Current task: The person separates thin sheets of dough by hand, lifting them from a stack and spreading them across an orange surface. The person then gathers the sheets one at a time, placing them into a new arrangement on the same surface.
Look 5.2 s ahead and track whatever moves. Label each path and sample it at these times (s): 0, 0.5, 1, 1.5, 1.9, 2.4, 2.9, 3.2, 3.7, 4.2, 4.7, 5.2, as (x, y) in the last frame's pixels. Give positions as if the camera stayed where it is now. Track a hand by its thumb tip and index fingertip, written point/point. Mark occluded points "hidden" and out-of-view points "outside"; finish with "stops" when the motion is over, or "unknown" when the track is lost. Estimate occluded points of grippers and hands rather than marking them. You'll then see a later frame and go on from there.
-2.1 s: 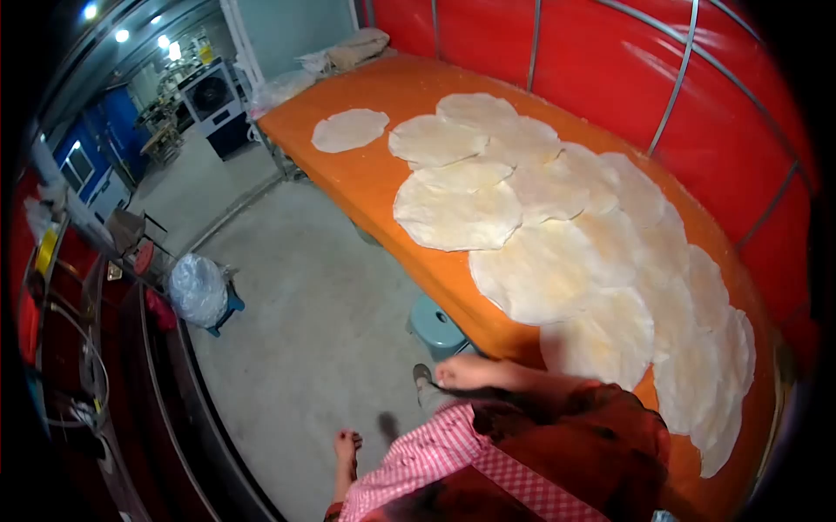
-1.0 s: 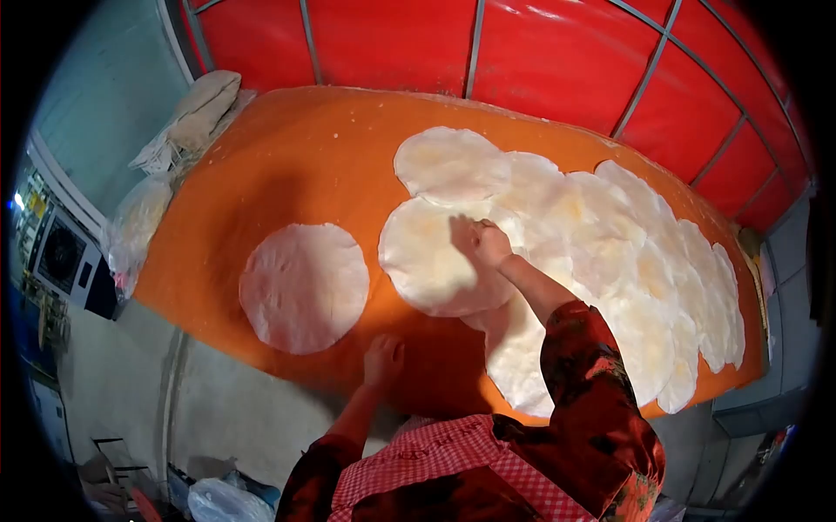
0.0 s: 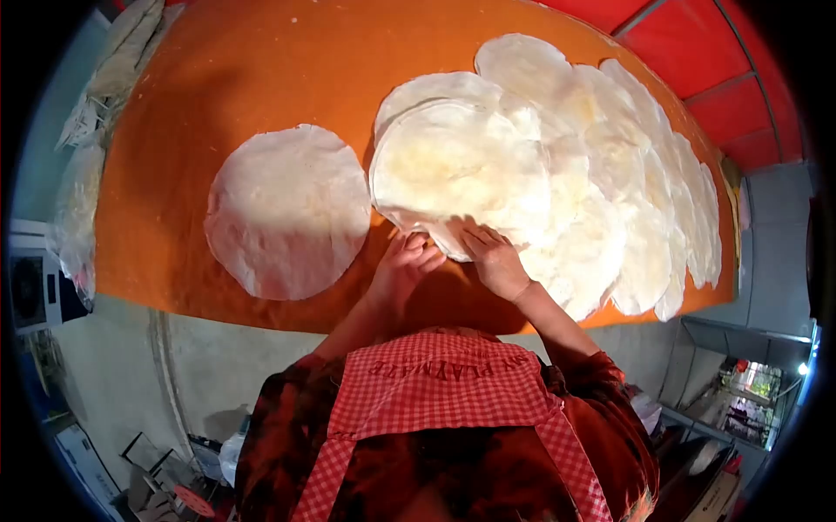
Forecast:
thin round dough sheet: (457, 176) (462, 176) (461, 180) (476, 125) (452, 183) (451, 162) (251, 131) (209, 101) (263, 217) (259, 210) (222, 177) (273, 206)
left hand: (414, 249)/(421, 227) (424, 239)/(438, 227) (415, 250)/(420, 246) (415, 246)/(416, 245) (425, 239)/(433, 237) (222, 273)/(203, 273) (235, 300)/(232, 295) (245, 304)/(250, 295) (259, 299)/(264, 288) (251, 295)/(257, 281) (197, 282)/(207, 255) (235, 267)/(241, 254)
right hand: (475, 260)/(464, 233) (447, 265)/(451, 222) (476, 212)/(473, 188) (510, 198)/(498, 183) (451, 263)/(449, 238) (507, 153)/(499, 147) (181, 33)/(196, 27) (166, 27)/(175, 29) (281, 275)/(277, 258) (289, 277)/(275, 258) (284, 98)/(286, 97) (306, 217)/(297, 179)

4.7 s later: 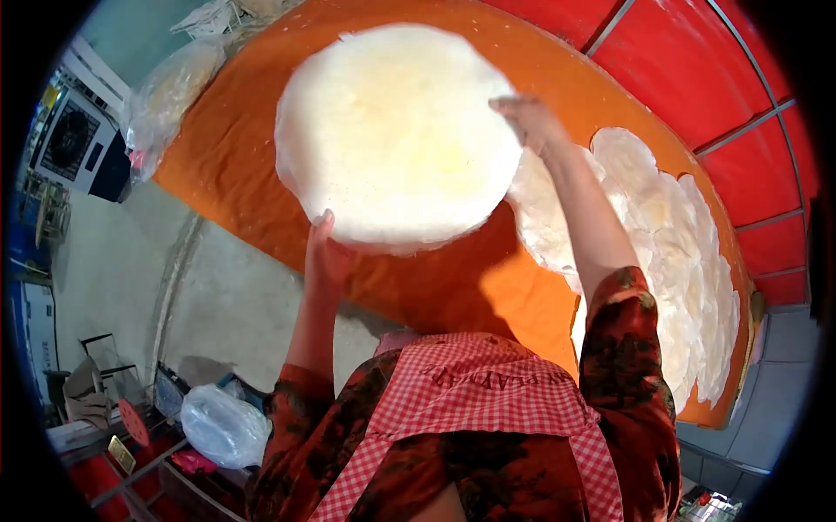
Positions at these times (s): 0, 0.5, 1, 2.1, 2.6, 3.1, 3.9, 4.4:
thin round dough sheet: (398, 137) (409, 188) (405, 189) (403, 185) (400, 185) (409, 189) stops
thin round dough sheet: (546, 215) (546, 215) (546, 215) (546, 215) (546, 215) (546, 215) (546, 215) (568, 207)
left hand: (331, 213)/(344, 196) (349, 223)/(356, 215) (334, 223)/(351, 214) (353, 222)/(356, 212) (355, 228)/(357, 219) (359, 228)/(357, 214) (361, 231)/(363, 227) (506, 277)/(510, 265)
right hand: (490, 107)/(485, 106) (454, 209)/(465, 174) (409, 231)/(400, 213) (476, 214)/(483, 205) (474, 186)/(480, 187) (485, 204)/(493, 200) (484, 224)/(491, 218) (551, 261)/(558, 242)

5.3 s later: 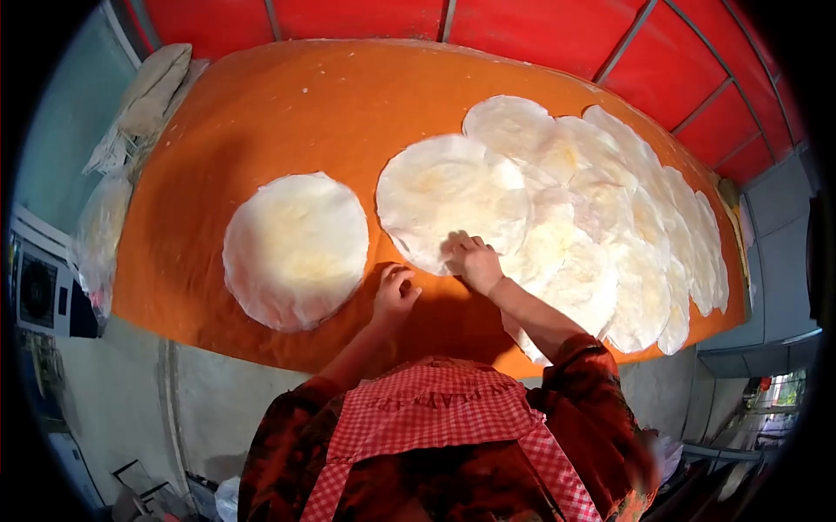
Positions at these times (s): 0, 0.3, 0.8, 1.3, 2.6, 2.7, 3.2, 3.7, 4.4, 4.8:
thin round dough sheet: (452, 204) (452, 203) (429, 109) (424, 176) (374, 118) stops
thin round dough sheet: hidden hidden (479, 216) (479, 216) (501, 226) (515, 208) (425, 145) (386, 186) stops
thin round dough sheet: (511, 129) (511, 129) (511, 129) (511, 129) (511, 129) (511, 129) (511, 129) (511, 152) (507, 98) (447, 219)
left hand: (418, 289)/(412, 274) (415, 287)/(411, 276) (414, 292)/(413, 285) (416, 294)/(415, 288) (418, 295)/(418, 289) (418, 295)/(417, 289) (417, 294)/(416, 289) (417, 293)/(416, 288) (413, 266)/(414, 259) (412, 253)/(421, 244)
right hand: (458, 260)/(459, 245) (458, 273)/(455, 243) (456, 119)/(452, 112) (420, 226)/(414, 205) (563, 203)/(570, 200) (567, 166)/(567, 161) (429, 196)/(422, 172) (563, 184)/(566, 191) (524, 117)/(523, 105) (431, 276)/(437, 264)

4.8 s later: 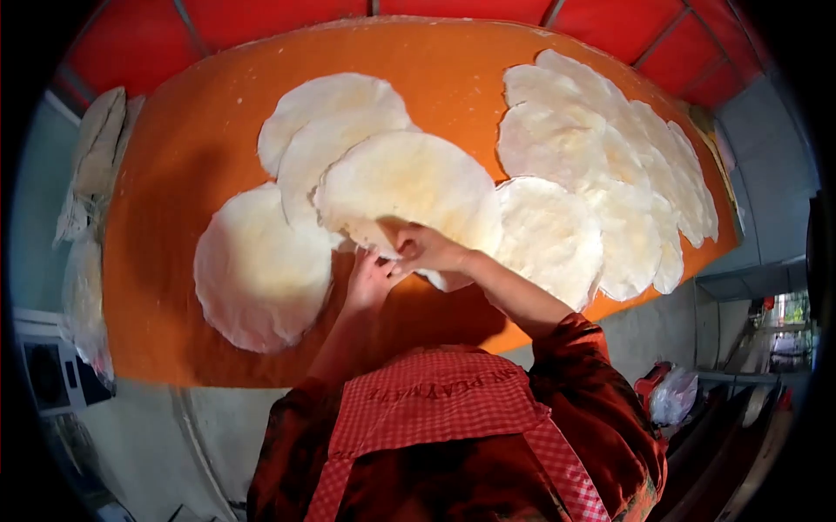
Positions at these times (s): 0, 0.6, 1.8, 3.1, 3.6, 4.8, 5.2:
thin round dough sheet: (409, 198) (399, 171) (407, 112) stops
thin round dough sheet: (546, 245) (546, 245) (546, 245) (614, 269) (576, 246) (556, 250) (560, 215)
left hand: (374, 248)/(382, 235) (371, 257)/(375, 258) (405, 282)/(408, 274) (505, 303)/(495, 295) (490, 279)/(474, 267) (493, 266)/(495, 258) (483, 262)/(493, 261)
right hand: (397, 269)/(402, 254) (444, 153)/(436, 147) (439, 211)/(434, 186) (630, 233)/(626, 233) (626, 195)/(622, 196) (538, 219)/(536, 214) (620, 249)/(616, 246)

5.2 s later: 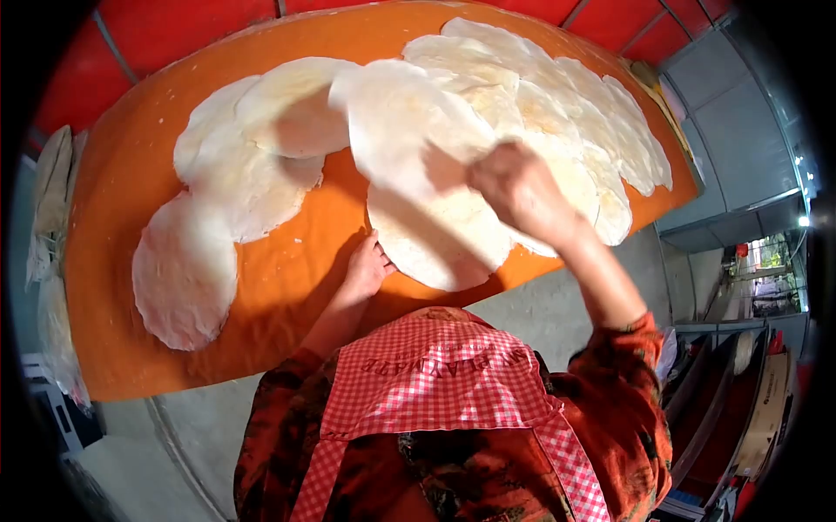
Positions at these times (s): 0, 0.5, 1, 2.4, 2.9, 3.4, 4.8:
thin round dough sheet: (425, 163) (428, 205) (441, 211) (278, 204) (272, 214) stops
thin round dough sheet: (470, 102) (470, 102) (470, 102) (470, 102) (445, 87) (347, 139) (324, 129)
thin round dough sheet: (451, 56) (451, 56) (451, 56) (451, 56) (451, 56) (451, 56) (398, 164)
left hand: (374, 232)/(389, 230) (373, 229)/(383, 229) (384, 235)/(386, 229) (360, 253)/(348, 240) (397, 241)/(393, 242) (398, 246)/(391, 243) (374, 196)/(388, 188)
right hand: (489, 182)/(480, 179) (510, 224)/(511, 216) (507, 235)/(523, 227) (500, 187)/(503, 184) (477, 56)/(476, 57) (401, 153)/(392, 139) (398, 202)/(395, 196)

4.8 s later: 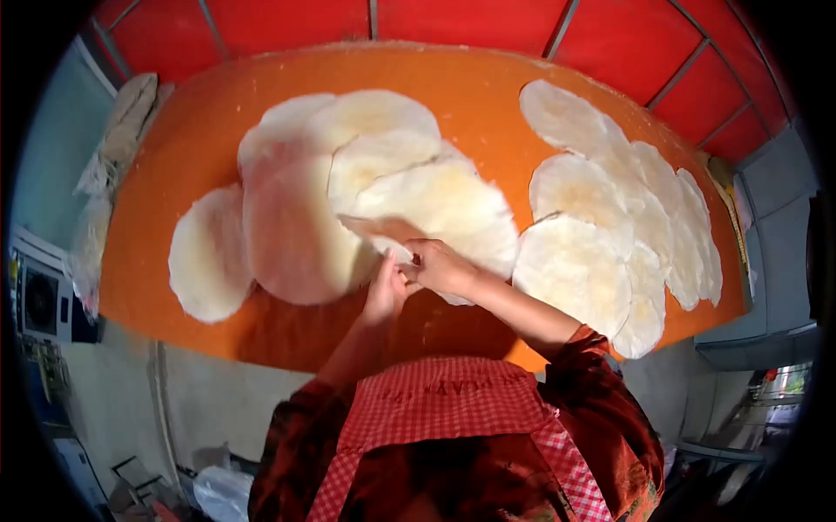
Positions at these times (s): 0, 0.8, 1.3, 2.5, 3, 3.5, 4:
thin round dough sheet: (438, 222) (489, 96) (437, 227) (429, 152) stops
thin round dough sheet: (571, 281) (571, 281) (571, 281) (559, 283) (543, 201) (472, 246) (479, 224)
left hand: (391, 252)/(410, 247) (381, 285)/(387, 280) (398, 277)/(414, 272) (431, 301)/(429, 299) (432, 275)/(444, 267) (419, 283)/(434, 276) (414, 291)/(422, 287)
right hand: (409, 265)/(408, 258) (525, 91)/(519, 88) (435, 270)/(436, 256) (605, 330)/(608, 334) (566, 270)/(569, 245) (437, 304)/(451, 272) (538, 204)/(534, 197)

